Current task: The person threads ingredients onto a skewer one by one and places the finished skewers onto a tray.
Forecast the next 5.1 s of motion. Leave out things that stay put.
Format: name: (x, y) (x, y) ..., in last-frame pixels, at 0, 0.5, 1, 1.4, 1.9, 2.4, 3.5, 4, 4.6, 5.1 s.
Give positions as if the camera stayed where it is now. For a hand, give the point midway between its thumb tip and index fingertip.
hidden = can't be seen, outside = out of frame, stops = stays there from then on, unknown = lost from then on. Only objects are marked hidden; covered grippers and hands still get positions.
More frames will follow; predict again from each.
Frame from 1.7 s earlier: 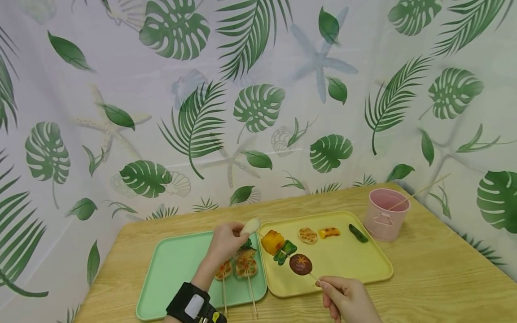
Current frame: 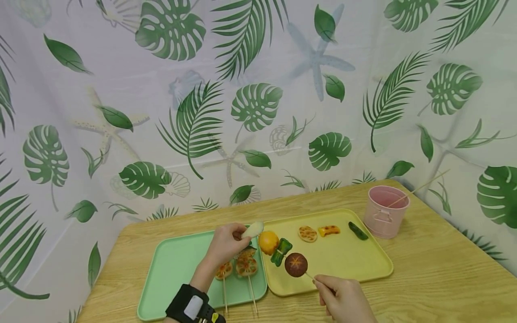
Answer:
skewer with mushroom, green pepper and orange chunk: (288, 257) (287, 257) (286, 258) (278, 256) (259, 262) (212, 267) (194, 273) stops
pale garlic clove: (254, 230) (253, 229) (253, 230) (249, 229) (235, 233) (198, 238) (193, 241) (192, 244) (197, 245) (193, 247)
left hand: (259, 230) (259, 229) (260, 230) (255, 228) (240, 229) (206, 233) (201, 250) (201, 253) (212, 241) (307, 226)
right hand: (315, 271) (312, 274) (311, 278) (300, 278) (281, 283) (230, 289) (202, 293) (202, 299) (244, 293) (346, 258)

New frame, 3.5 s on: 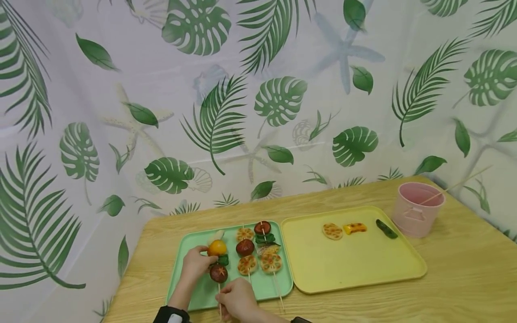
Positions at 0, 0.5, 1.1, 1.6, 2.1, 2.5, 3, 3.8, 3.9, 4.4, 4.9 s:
lotus root slice: (332, 231) (332, 231) (332, 231) (332, 231) (335, 236) (328, 238) (325, 244) (319, 242) (316, 243) (304, 246) (295, 247)
thin bamboo skewer: (452, 188) (452, 188) (452, 188) (452, 188) (452, 188) (452, 188) (456, 186) (484, 183) (466, 240) (367, 273) (351, 276)
left hand: (224, 245) (223, 249) (235, 237) (331, 224) (344, 232) (334, 233) (330, 238) (330, 235) (329, 237) (316, 239) (308, 241)
right hand: (227, 289) (228, 294) (270, 290) (376, 258) (418, 243) (447, 198) (444, 188) (473, 176) (451, 193) (361, 262) (352, 274)

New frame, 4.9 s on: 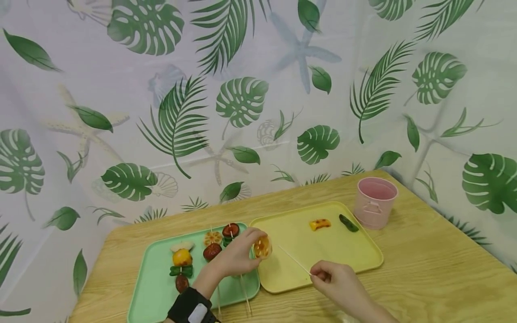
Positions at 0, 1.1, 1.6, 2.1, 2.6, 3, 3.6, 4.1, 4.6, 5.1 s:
lotus root slice: (261, 247) (261, 255) (255, 261) (259, 261) (239, 258) (239, 260) (259, 263) (273, 267) (283, 267) (310, 256)
thin bamboo skewer: (307, 272) (298, 276) (291, 276) (287, 272) (288, 270) (288, 275) (282, 273) (272, 270) (283, 269) (313, 259)
left hand: (273, 240) (271, 244) (267, 252) (271, 252) (251, 248) (251, 249) (271, 254) (280, 258) (291, 257) (315, 245)
right hand: (313, 268) (309, 273) (304, 270) (293, 263) (321, 268) (317, 274) (305, 272) (302, 271) (312, 272) (336, 263)

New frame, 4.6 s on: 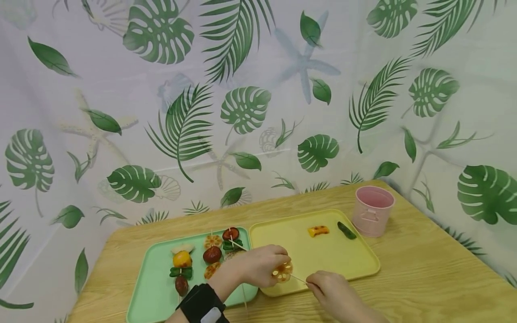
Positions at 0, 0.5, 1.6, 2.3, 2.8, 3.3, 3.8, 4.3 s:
lotus root slice: (282, 270) (308, 260) (348, 251) (344, 252) (344, 254) (340, 247) (319, 258) (313, 259)
thin bamboo skewer: (282, 270) (310, 261) (337, 241) (333, 242) (334, 244) (331, 238) (309, 249) (304, 250)
grilled yellow-orange strip: (318, 231) (318, 231) (320, 232) (319, 236) (315, 239) (292, 226) (266, 216) (264, 219)
left hand: (290, 261) (314, 249) (323, 228) (321, 229) (316, 234) (296, 223) (271, 214) (270, 217)
right hand: (310, 275) (334, 267) (375, 264) (371, 264) (370, 266) (361, 262) (341, 270) (335, 272)

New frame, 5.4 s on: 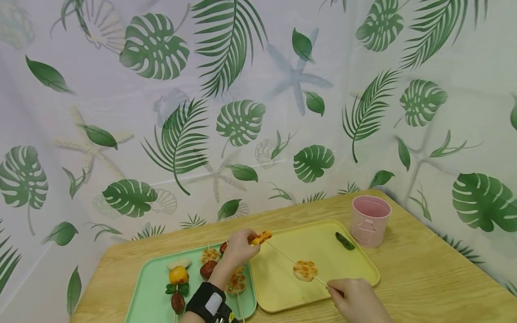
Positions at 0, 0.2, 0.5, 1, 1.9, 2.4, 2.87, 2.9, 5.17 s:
lotus root slice: (305, 270) (303, 271) (302, 269) (299, 269) (297, 268) (300, 263) (303, 259) (303, 259) (339, 261)
thin bamboo skewer: (297, 264) (295, 264) (295, 263) (293, 264) (292, 263) (293, 257) (298, 254) (298, 254) (330, 251)
grilled yellow-orange strip: (261, 238) (260, 238) (260, 237) (259, 237) (269, 241) (279, 243) (289, 245) (289, 245) (325, 246)
left hand: (267, 235) (266, 235) (266, 235) (265, 234) (273, 239) (283, 240) (292, 242) (292, 242) (351, 239)
right hand: (329, 282) (329, 283) (330, 283) (324, 279) (319, 277) (321, 273) (324, 268) (324, 268) (368, 279)

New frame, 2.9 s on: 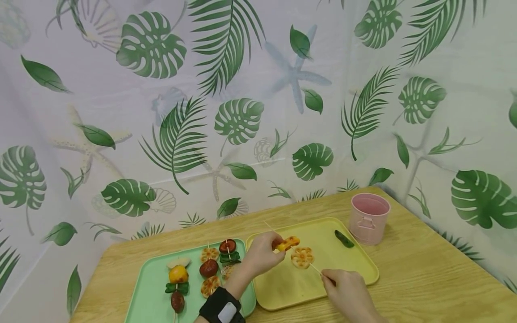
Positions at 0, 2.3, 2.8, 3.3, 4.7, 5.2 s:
lotus root slice: (302, 257) (338, 259) (344, 260) (349, 259) (320, 255) (291, 269)
thin bamboo skewer: (296, 252) (328, 249) (333, 249) (339, 248) (312, 248) (284, 263)
grilled yellow-orange strip: (288, 243) (323, 244) (328, 246) (334, 243) (307, 243) (278, 259)
small dark green cucumber: (344, 239) (344, 239) (339, 236) (334, 234) (249, 233) (236, 230)
left hand: (291, 241) (350, 237) unknown
right hand: (323, 266) (366, 277) (372, 278) (378, 276) (343, 268) (316, 278)

